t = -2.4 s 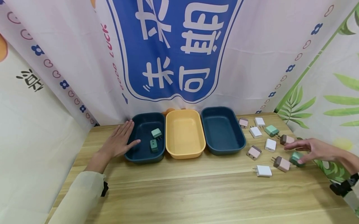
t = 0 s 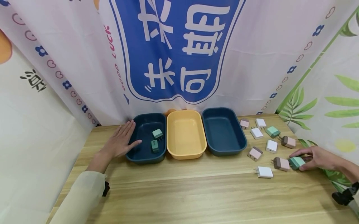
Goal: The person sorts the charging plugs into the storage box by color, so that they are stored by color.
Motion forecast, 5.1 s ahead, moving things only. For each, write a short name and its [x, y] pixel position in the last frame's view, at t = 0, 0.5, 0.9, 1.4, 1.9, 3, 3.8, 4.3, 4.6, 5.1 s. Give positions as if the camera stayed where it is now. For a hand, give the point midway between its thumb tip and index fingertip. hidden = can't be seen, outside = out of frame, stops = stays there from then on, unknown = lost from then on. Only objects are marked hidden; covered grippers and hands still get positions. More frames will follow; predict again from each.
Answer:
green charging plug: [296, 163] [297, 160] [292, 156] [284, 151] [271, 146] [242, 138] [222, 135] [212, 135] [206, 135] [193, 136]
right hand: [289, 163] [289, 159] [285, 155] [276, 151] [264, 146] [235, 138] [215, 137] [206, 137] [200, 136] [186, 138]

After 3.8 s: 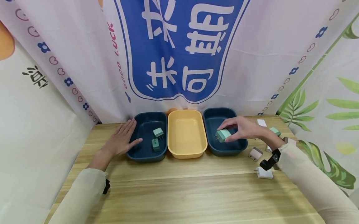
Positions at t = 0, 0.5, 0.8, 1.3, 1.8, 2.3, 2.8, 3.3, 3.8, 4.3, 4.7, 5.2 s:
green charging plug: [223, 135] [213, 135] [208, 134] [194, 136] [184, 138] [174, 141] [165, 143] [159, 144] [158, 148] [147, 152] stops
right hand: [217, 137] [207, 137] [201, 136] [187, 137] [177, 139] [167, 141] [157, 143] [152, 144] [151, 145] [155, 142] [163, 140] [171, 138]

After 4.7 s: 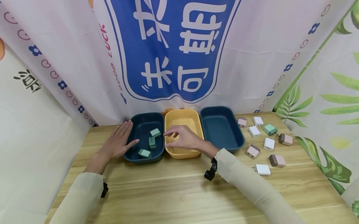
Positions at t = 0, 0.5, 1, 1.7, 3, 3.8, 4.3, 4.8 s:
right hand: [160, 141] [168, 138] [179, 135] [193, 133] [224, 130] [244, 128] [252, 128] [257, 129]

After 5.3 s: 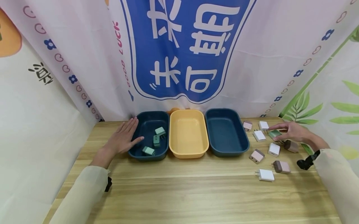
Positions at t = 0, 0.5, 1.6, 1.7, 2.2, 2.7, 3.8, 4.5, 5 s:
green charging plug: [274, 134] [275, 134] [275, 136] [275, 136] [276, 132] [275, 129] [257, 123] [245, 123] [235, 123]
right hand: [265, 134] [266, 135] [266, 135] [266, 135] [267, 133] [266, 129] [249, 123] [237, 124] [227, 124]

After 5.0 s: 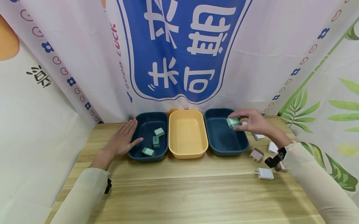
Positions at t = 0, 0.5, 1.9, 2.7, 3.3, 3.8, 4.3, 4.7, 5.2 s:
green charging plug: [233, 123] [220, 124] [192, 133] [177, 138] [166, 139] [162, 141] [161, 142] [160, 149] [160, 149]
right hand: [225, 124] [213, 127] [184, 134] [168, 139] [158, 139] [154, 140] [153, 141] [156, 140] [167, 139]

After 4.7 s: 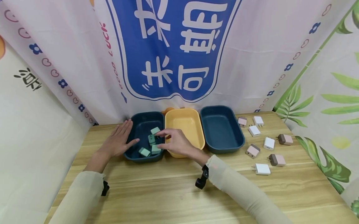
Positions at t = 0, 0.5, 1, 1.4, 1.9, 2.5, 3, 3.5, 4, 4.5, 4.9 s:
right hand: [152, 140] [163, 139] [176, 138] [190, 137] [205, 137] [226, 138] [239, 138] [245, 141] [247, 146] [246, 149] [246, 150]

